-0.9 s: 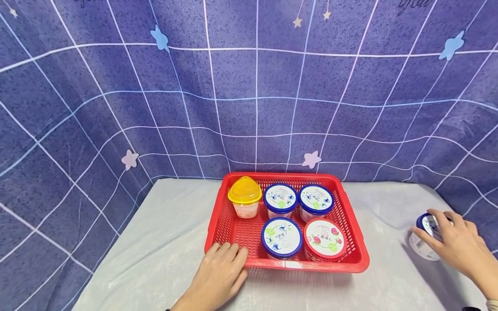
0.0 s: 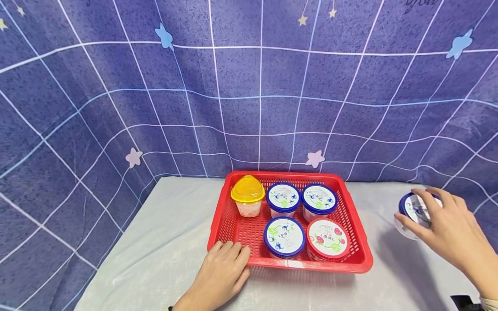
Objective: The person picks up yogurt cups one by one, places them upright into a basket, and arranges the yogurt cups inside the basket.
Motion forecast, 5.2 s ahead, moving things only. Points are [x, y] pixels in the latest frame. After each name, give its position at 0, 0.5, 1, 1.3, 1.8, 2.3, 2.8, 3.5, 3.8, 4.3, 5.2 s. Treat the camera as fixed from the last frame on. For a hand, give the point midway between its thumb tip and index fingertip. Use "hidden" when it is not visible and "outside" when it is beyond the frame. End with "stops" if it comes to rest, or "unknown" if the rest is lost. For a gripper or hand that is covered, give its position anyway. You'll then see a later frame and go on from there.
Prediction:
yogurt cup with blue-rimmed lid: [416, 213] [402, 201] [378, 198] [355, 195] [317, 195] [292, 195] [281, 196] [257, 204] [248, 207] [241, 214] [239, 227]
right hand: [400, 204] [383, 198] [357, 195] [334, 190] [296, 192] [271, 196] [258, 199] [235, 207] [226, 210] [221, 218] [218, 232]

